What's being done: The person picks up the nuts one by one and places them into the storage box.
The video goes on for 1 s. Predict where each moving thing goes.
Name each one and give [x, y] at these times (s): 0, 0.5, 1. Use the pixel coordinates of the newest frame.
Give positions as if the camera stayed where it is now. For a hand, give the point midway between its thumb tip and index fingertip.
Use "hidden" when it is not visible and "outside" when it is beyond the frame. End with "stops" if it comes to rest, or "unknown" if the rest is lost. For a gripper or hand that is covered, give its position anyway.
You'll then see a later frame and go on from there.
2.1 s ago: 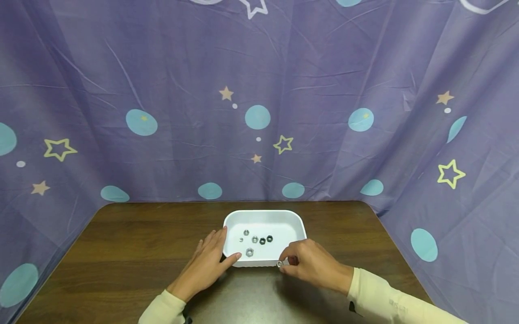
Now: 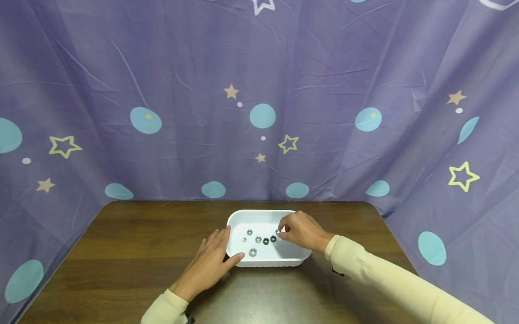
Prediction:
small silver hex nut: [277, 231] [274, 227] [267, 226]
right hand: [272, 234] [268, 229] [262, 229]

